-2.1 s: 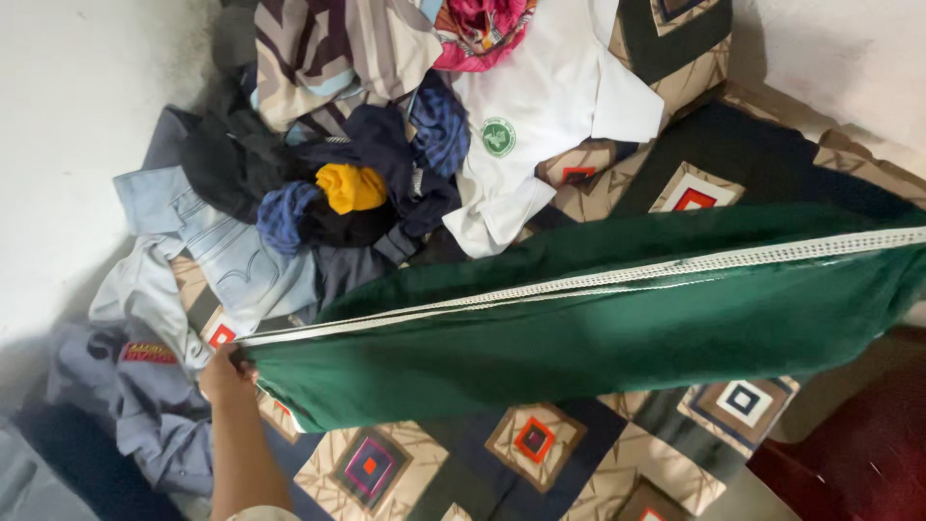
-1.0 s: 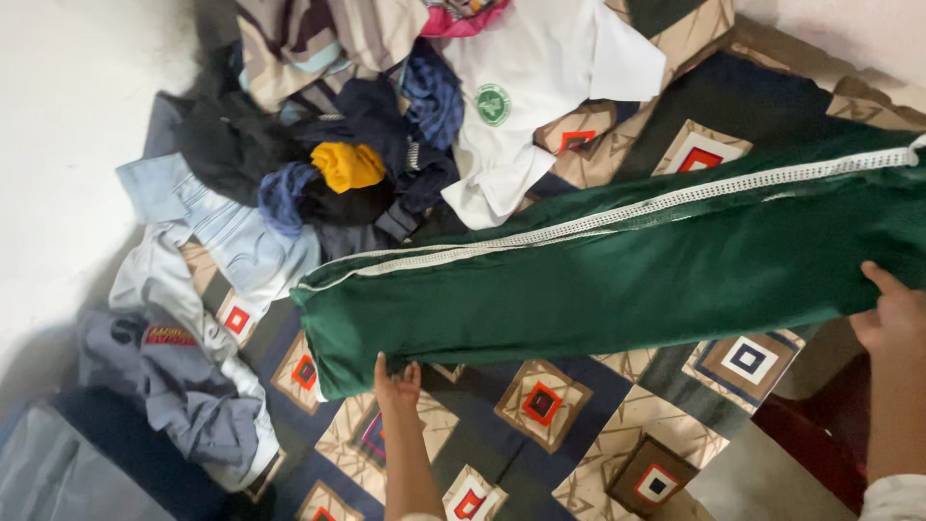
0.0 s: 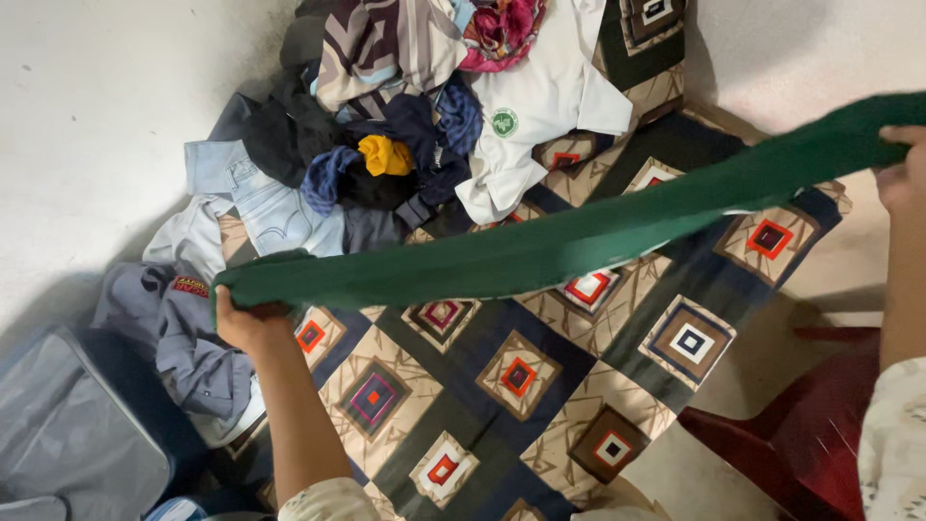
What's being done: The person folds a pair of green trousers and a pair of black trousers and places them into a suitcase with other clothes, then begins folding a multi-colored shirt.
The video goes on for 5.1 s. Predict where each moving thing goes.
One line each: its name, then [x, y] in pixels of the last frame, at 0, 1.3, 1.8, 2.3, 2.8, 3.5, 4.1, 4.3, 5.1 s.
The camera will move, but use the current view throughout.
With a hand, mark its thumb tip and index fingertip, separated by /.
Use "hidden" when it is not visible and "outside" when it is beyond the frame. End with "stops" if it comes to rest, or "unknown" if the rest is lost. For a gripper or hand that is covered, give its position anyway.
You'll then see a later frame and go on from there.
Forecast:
green garment with white lace trim: [572, 243] [583, 309] [484, 320] [478, 322] [460, 333] [493, 347] [677, 191] [754, 133] [905, 140]
left hand: [219, 289]/[232, 278] [493, 342]/[483, 329] [457, 346]/[481, 340] [471, 364]/[443, 350] [597, 352]/[579, 346] [631, 375]/[620, 348] [579, 98]/[591, 83] outside outside
right hand: [874, 125]/[881, 107] [775, 279]/[803, 260] [554, 396]/[537, 371] [610, 351]/[629, 336] [592, 377]/[603, 370] [628, 304]/[626, 281] outside outside outside

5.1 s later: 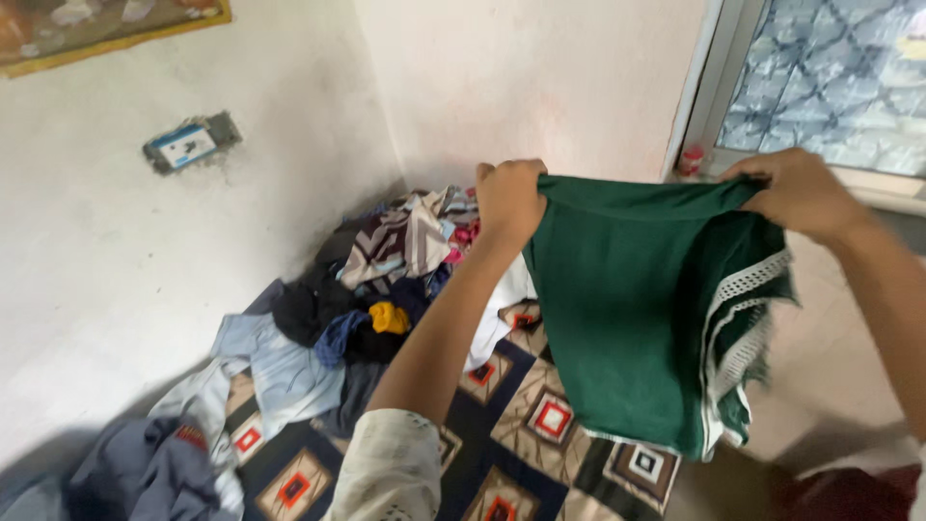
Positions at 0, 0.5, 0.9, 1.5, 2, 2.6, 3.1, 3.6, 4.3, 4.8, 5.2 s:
green garment with white lace trim: [651, 297] [661, 226] [589, 340] [583, 447] [585, 462] [582, 432] [577, 446] [560, 475] [560, 494] [555, 496] [555, 513]
left hand: [530, 187]/[543, 173] [532, 187]/[542, 146] [485, 387]/[498, 358] outside outside/[486, 509] [551, 474]/[551, 445] [551, 486]/[549, 454] [481, 465]/[510, 473] outside outside outside
right hand: [741, 208]/[727, 181] [786, 180]/[760, 152] [666, 403]/[634, 374] outside outside [608, 378]/[611, 361] [607, 384]/[609, 370] [554, 484]/[529, 460] outside [550, 464]/[549, 453] [521, 456]/[518, 430]

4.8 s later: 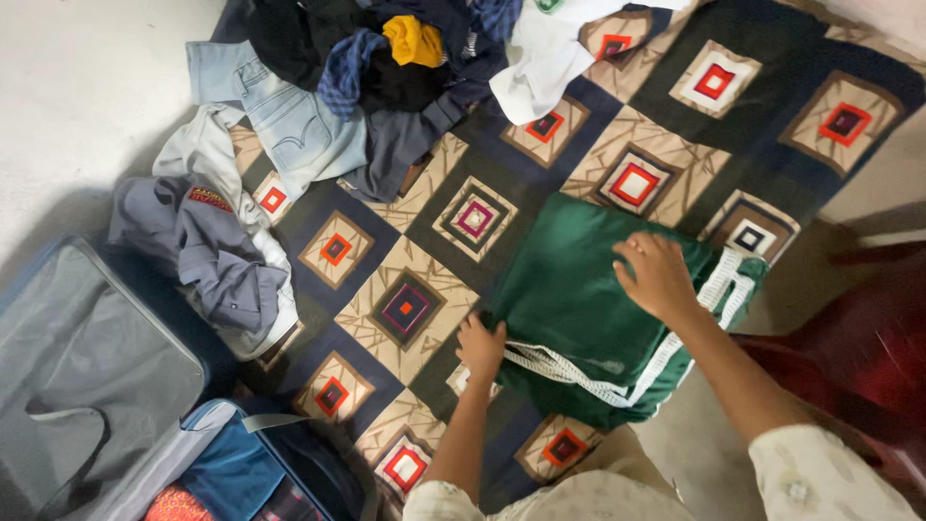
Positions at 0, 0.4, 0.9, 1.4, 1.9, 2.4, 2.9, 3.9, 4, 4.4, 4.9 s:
green garment with white lace trim: [615, 304] [606, 305] [546, 258] [491, 235] [496, 241] [507, 252] [494, 243] [484, 242] [489, 241] [487, 252] [465, 270]
left hand: [501, 320]/[479, 316] [514, 352]/[497, 345] [465, 307]/[451, 300] [466, 285]/[448, 260] [499, 317]/[482, 292] [552, 367]/[552, 328] [508, 340]/[505, 344] [535, 329]/[512, 304] [536, 329]/[513, 300] [527, 301]/[518, 282] [491, 288]/[468, 280]
right hand: [617, 267]/[617, 252] [570, 229]/[571, 195] [524, 180]/[516, 164] [495, 188]/[482, 164] [545, 190]/[532, 174] [630, 238]/[588, 235] [566, 206]/[555, 195] [559, 216]/[547, 196] [563, 213]/[555, 186] [560, 229]/[560, 203] [514, 312]/[496, 294]

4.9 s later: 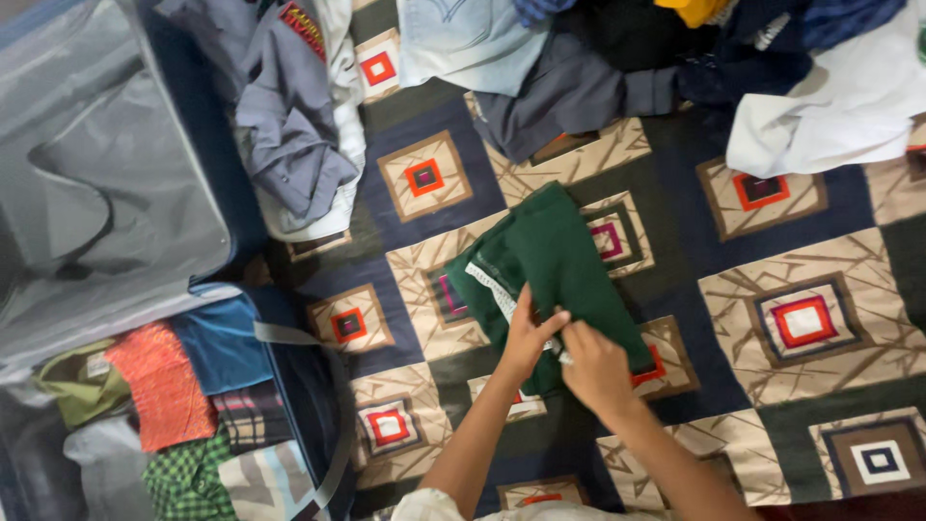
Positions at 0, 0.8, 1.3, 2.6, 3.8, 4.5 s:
green garment with white lace trim: [550, 282] [540, 295] [555, 300] [551, 321] [454, 513] [282, 466]
left hand: [564, 316]/[542, 278] [478, 292]/[444, 269] [488, 279]/[468, 241] [520, 259]/[513, 233] [364, 520]/[427, 495] [262, 474]/[299, 467]
right hand: [572, 354]/[565, 325] [527, 388]/[531, 352] [560, 375]/[579, 372] [561, 330]/[549, 299] outside/[429, 508] [281, 479]/[257, 477]

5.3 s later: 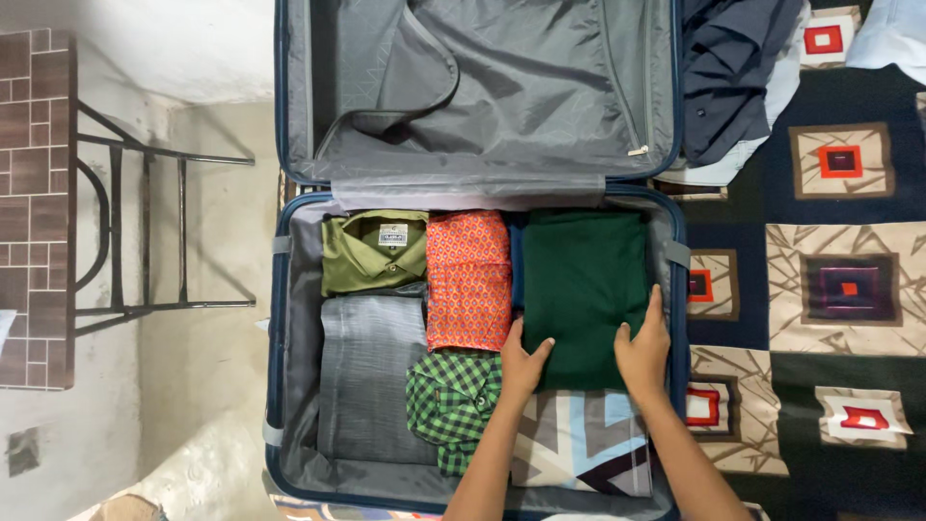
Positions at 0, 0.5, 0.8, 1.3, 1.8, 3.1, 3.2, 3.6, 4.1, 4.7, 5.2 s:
green garment with white lace trim: [584, 298] [584, 302] [583, 290] [587, 299] [583, 295] [602, 306] [611, 335] [682, 413] [594, 320] [579, 291] [581, 305]
left hand: [551, 339]/[536, 318] [547, 332]/[531, 316] [549, 344]/[524, 324] [536, 268]/[520, 260] [536, 286]/[515, 280] [535, 320]/[526, 314] [533, 315]/[525, 273] [571, 427]/[592, 385] [554, 360]/[553, 331] [542, 323]/[525, 305] [543, 244]/[531, 239]
right hand: [624, 323]/[658, 281] [621, 343]/[650, 308] [619, 334]/[644, 295] [581, 303]/[597, 266] [585, 294]/[604, 261] [628, 328]/[646, 314] [640, 340]/[647, 322] [684, 390]/[654, 368] [604, 265]/[584, 239] [581, 293]/[592, 260] [623, 248]/[637, 222]

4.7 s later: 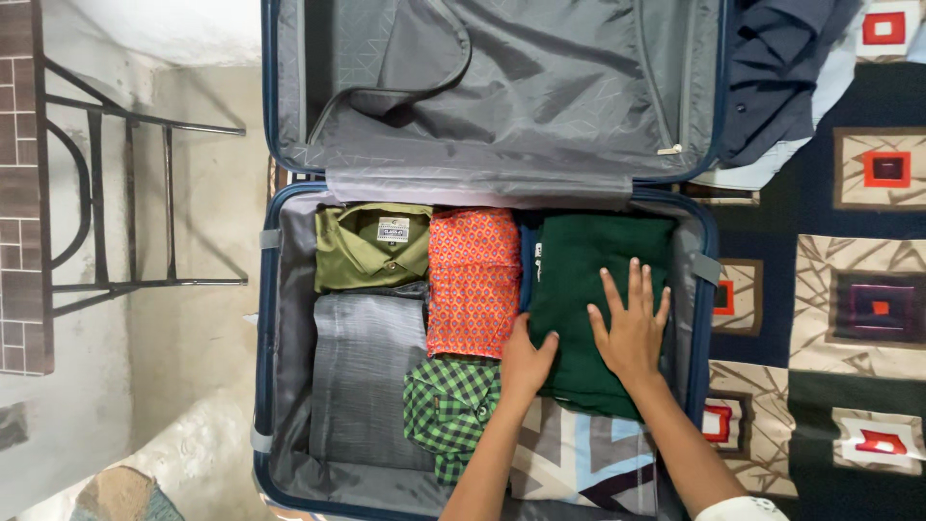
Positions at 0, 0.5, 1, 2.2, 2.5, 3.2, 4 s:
green garment with white lace trim: [596, 311] [598, 323] [594, 309] [602, 310] [623, 317] stops
left hand: [552, 335]/[533, 314] [552, 246]/[539, 239] [576, 302]/[565, 263] [591, 349]/[578, 304] [602, 396]/[584, 346] [607, 443]/[581, 402] [856, 374]/[850, 326]
right hand: [595, 305]/[609, 269] [643, 255]/[659, 227] [598, 300]/[612, 264] [594, 358]/[609, 321] [605, 410]/[615, 368] [632, 475]/[639, 430] outside

